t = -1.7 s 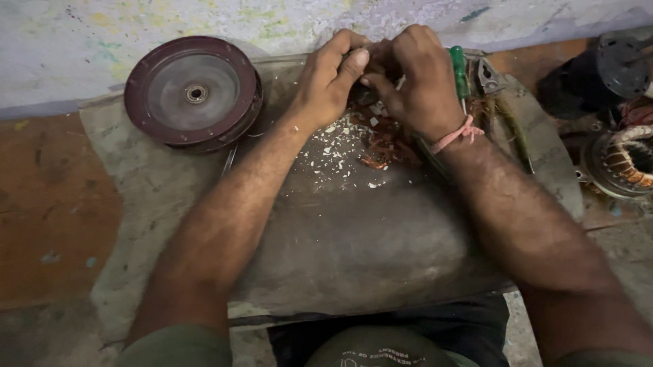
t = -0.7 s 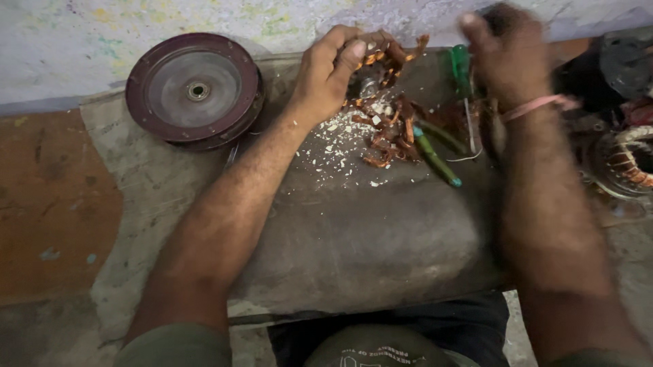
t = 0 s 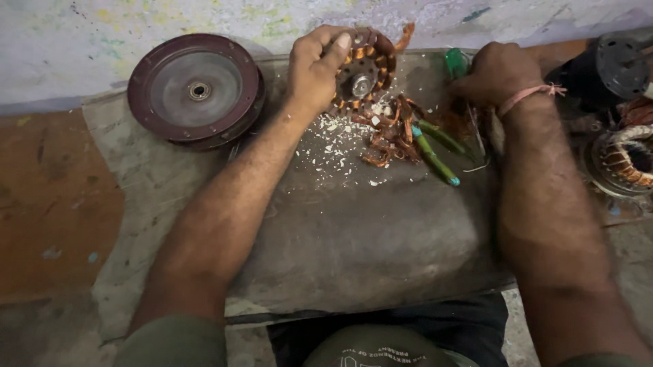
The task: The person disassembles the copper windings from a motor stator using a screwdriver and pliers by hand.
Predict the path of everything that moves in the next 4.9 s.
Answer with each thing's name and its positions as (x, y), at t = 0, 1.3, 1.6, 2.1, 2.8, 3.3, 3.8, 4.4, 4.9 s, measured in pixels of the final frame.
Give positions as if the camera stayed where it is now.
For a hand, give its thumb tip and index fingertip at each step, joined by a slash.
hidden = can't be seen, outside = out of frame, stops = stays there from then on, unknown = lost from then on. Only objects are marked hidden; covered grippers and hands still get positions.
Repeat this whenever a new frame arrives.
motor stator with copper windings: (359, 71) (358, 105) stops
green-handled screwdriver: (464, 90) (448, 32) (474, 24) (472, 27) (435, 28) (462, 44) (483, 31) (461, 53) (443, 36)
left hand: (347, 38)/(355, 36) (360, 56)/(374, 47) (364, 60)/(375, 41) (364, 59)/(375, 41) (365, 59)/(376, 44) (363, 60)/(375, 40) (365, 61)/(371, 36) (366, 59)/(373, 44) (365, 61)/(376, 45)
right hand: (449, 92)/(478, 83) (439, 46)/(443, 41) (445, 33)/(453, 29) (437, 46)/(449, 29) (431, 30)/(426, 23) (462, 53)/(456, 58) (459, 39)/(463, 30) (419, 64)/(431, 55) (410, 48)/(414, 39)

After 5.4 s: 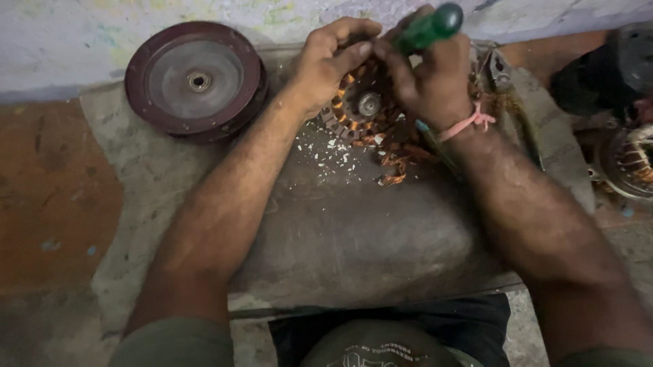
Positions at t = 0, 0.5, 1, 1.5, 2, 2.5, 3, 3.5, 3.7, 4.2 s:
green-handled screwdriver: (416, 37) (451, 21) (449, 21) (450, 22) (443, 18) (445, 29) (420, 33) (426, 21) (413, 33) (433, 28)
left hand: (365, 51)/(375, 32) (363, 49)/(376, 43) (364, 47)/(375, 41) (362, 45)/(360, 41) (362, 47)/(362, 36) (364, 48)/(366, 37) (361, 48)/(362, 40) (364, 47)/(366, 37) (362, 46)/(364, 39) (368, 47)/(369, 38)
right hand: (385, 40)/(398, 38) (413, 27)/(429, 18) (418, 27)/(424, 20) (411, 25)/(424, 26) (408, 19)/(418, 22) (393, 37)/(407, 44) (390, 41)/(401, 43) (392, 37)/(397, 40) (382, 38)/(394, 42) (393, 43)/(402, 40)

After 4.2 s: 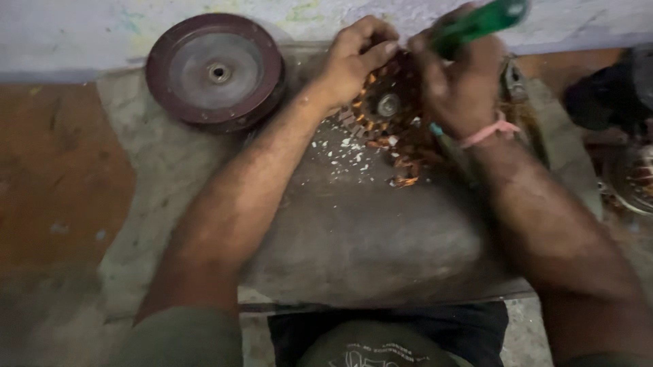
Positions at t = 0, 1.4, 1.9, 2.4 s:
green-handled screwdriver: (460, 32) (455, 44) (450, 33) (455, 38)

